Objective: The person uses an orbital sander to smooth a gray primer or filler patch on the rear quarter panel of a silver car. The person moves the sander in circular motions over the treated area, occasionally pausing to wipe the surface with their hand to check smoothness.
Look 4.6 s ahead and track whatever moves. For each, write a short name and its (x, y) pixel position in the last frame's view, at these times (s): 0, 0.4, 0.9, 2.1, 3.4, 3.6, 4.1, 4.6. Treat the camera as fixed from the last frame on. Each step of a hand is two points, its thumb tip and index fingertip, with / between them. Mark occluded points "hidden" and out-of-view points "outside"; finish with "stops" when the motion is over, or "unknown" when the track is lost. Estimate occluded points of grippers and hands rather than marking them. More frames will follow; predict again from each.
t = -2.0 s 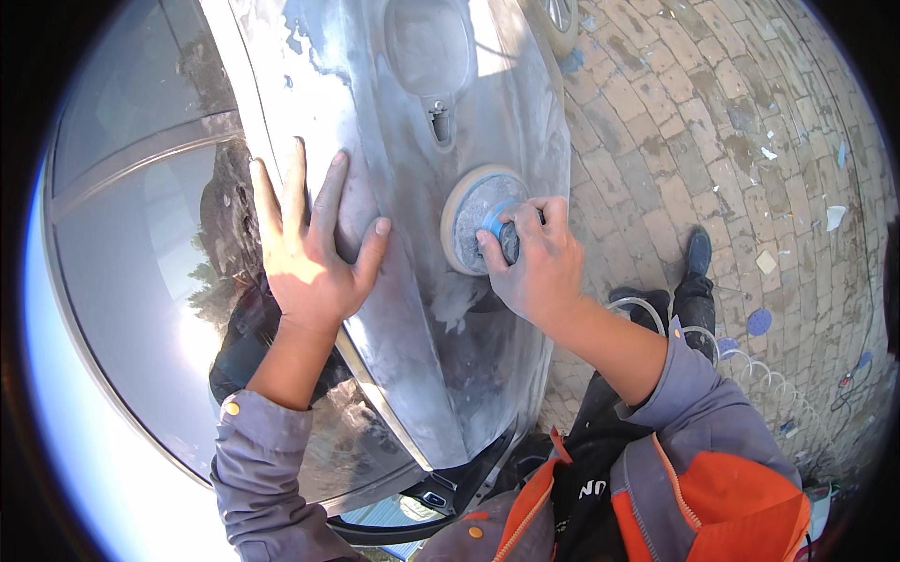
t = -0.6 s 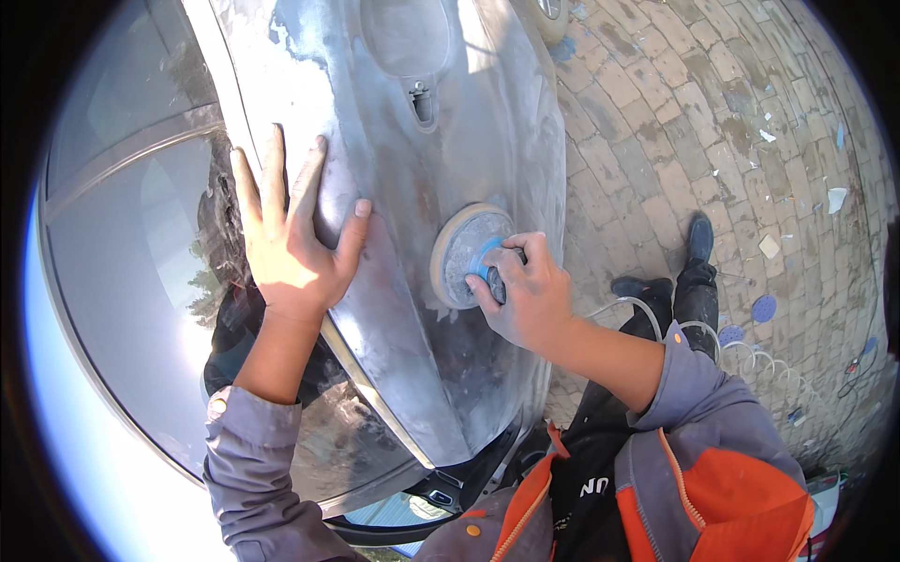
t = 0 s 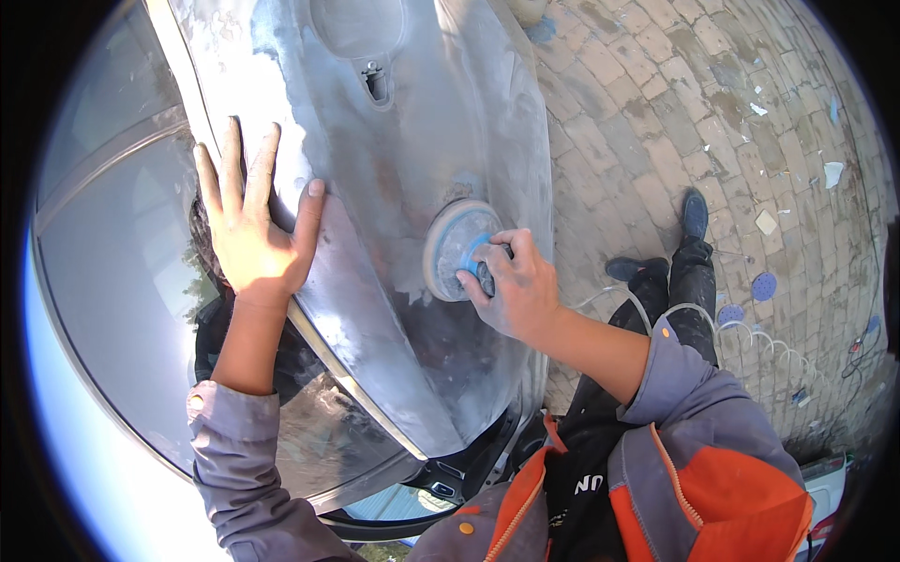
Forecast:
blue and gray orbital sander: (468, 251) (541, 243) (686, 214) (727, 240) (734, 247) stops
left hand: (309, 187)/(277, 127) (309, 173)/(274, 118) (488, 215)/(466, 160) (475, 296)/(437, 247) (491, 311)/(439, 283) (475, 229)/(401, 207) (520, 255)/(468, 227) (507, 192)/(475, 148)
right hand: (465, 276)/(481, 257) (540, 249)/(557, 226) (685, 225)/(701, 202) (727, 245)/(742, 223) (734, 253)/(749, 232) stops

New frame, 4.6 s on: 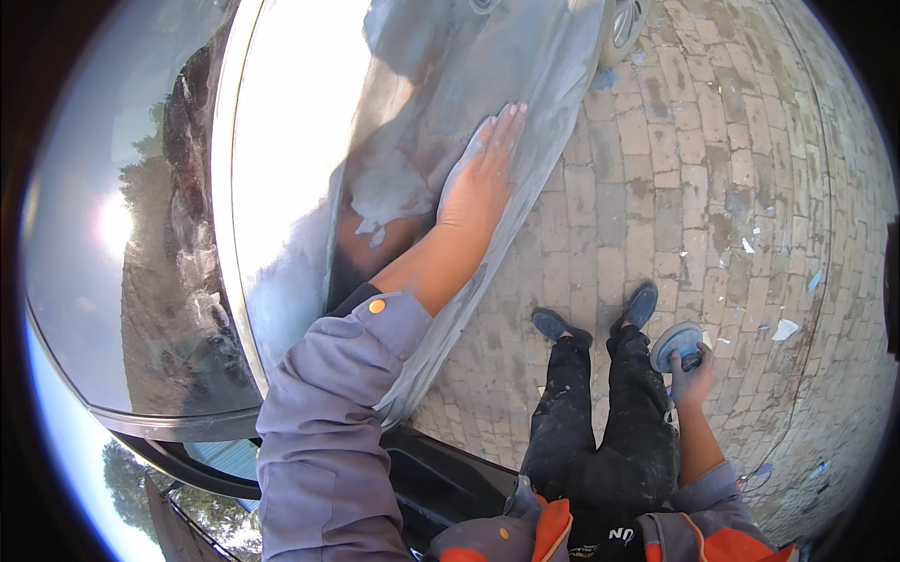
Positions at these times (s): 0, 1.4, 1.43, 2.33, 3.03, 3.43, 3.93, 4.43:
blue and gray orbital sander: (681, 350) (451, 194) (439, 190) (438, 158) (476, 108) (470, 80) (484, 20) (432, 162)
left hand: (503, 186)/(502, 126) (329, 135)/(348, 39) (330, 135)/(348, 39) (329, 140)/(345, 49) (323, 145)/(340, 58) unknown
right hand: (676, 358)/(699, 344) (434, 211)/(454, 204) (434, 210)/(453, 203) (426, 177)/(451, 168) (470, 120)/(499, 112) (467, 85)/(495, 81) (480, 21)/(513, 20) (419, 177)/(442, 173)

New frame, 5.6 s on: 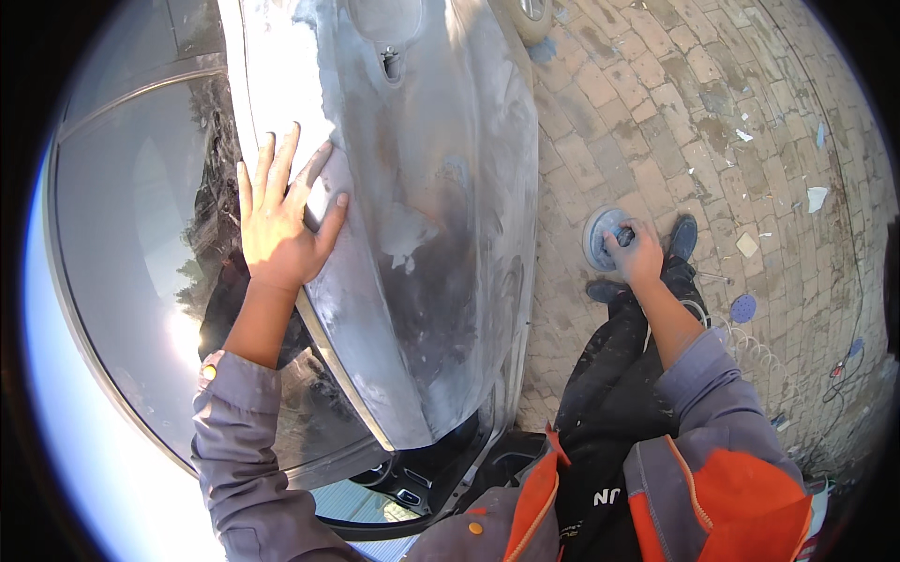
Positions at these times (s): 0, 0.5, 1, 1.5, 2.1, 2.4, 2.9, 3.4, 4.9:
blue and gray orbital sander: (612, 239) (796, 337) (753, 417) (751, 466) (737, 478) (752, 455) (787, 445) (803, 430) outside
left hand: (334, 199)/(327, 148) (456, 327)/(460, 291) (500, 422)/(505, 400) (476, 388)/(462, 373) (568, 422)/(564, 408) (595, 423)/(581, 419) (642, 452)/(630, 440) (650, 401)/(639, 388) unknown
right hand: (607, 236)/(624, 226) (792, 343)/(806, 332) (747, 420)/(764, 414) (746, 468)/(760, 469) (731, 480)/(744, 482) (750, 460)/(763, 457) (783, 452)/(791, 443) (797, 443)/(811, 435) outside

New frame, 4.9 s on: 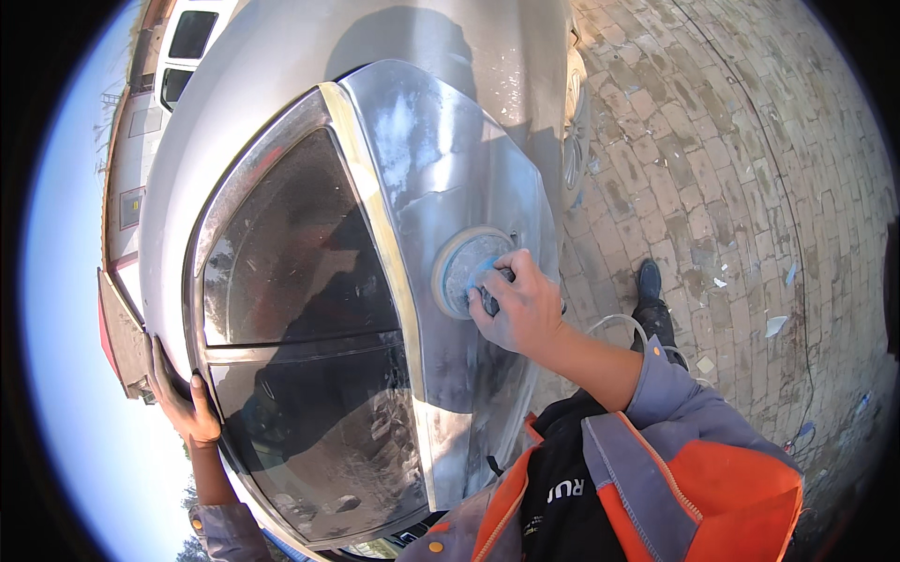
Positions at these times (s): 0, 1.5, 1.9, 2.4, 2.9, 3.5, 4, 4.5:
blue and gray orbital sander: (477, 274) (476, 193) (473, 221) (480, 265) (483, 282) (474, 288) (499, 273) (503, 260)
right hand: (479, 295)/(484, 284) (477, 199)/(486, 188) (472, 241)/(480, 227) (478, 279)/(487, 269) (487, 297)/(495, 289) (471, 310)/(480, 301) (496, 285)/(505, 275) (499, 275)/(508, 262)

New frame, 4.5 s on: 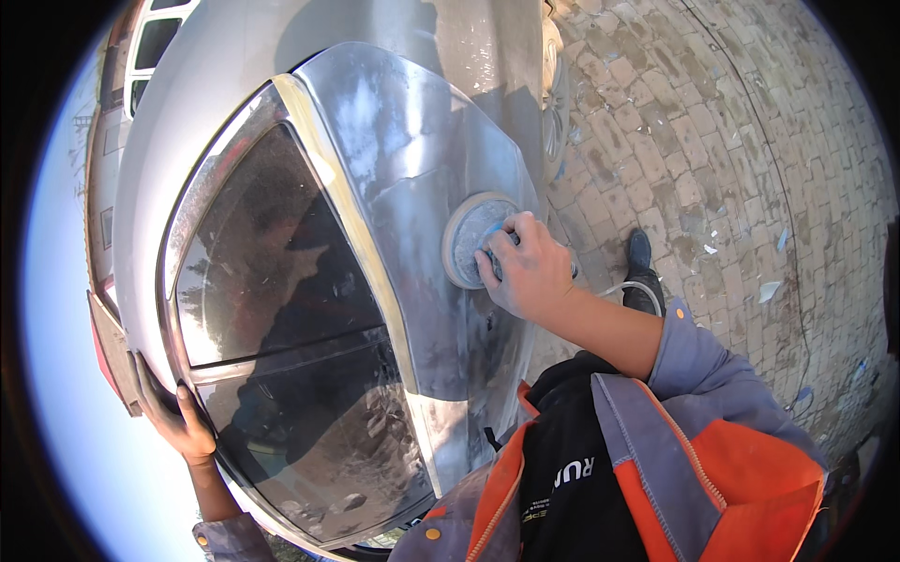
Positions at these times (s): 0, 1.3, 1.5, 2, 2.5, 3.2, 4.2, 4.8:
blue and gray orbital sander: (485, 242) (469, 226) (452, 251) (459, 188) (462, 173) (456, 193) (442, 198) (425, 200)
right hand: (483, 258)/(491, 244) (470, 243)/(481, 231) (450, 273)/(459, 262) (452, 207)/(455, 188) (465, 187)/(444, 153) (447, 207)/(441, 179) (443, 218)/(432, 184) (417, 220)/(426, 192)

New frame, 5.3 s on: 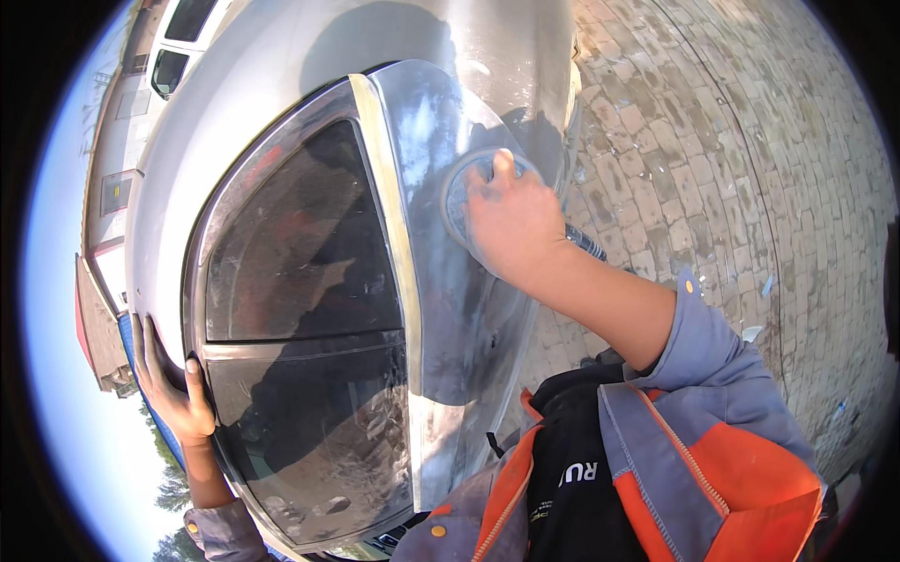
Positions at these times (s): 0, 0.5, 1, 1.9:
blue and gray orbital sander: (491, 201) (489, 219) (480, 205) (499, 258)
right hand: (486, 212)/(484, 179) (488, 232)/(485, 202) (469, 209)/(484, 188) (495, 275)/(515, 266)

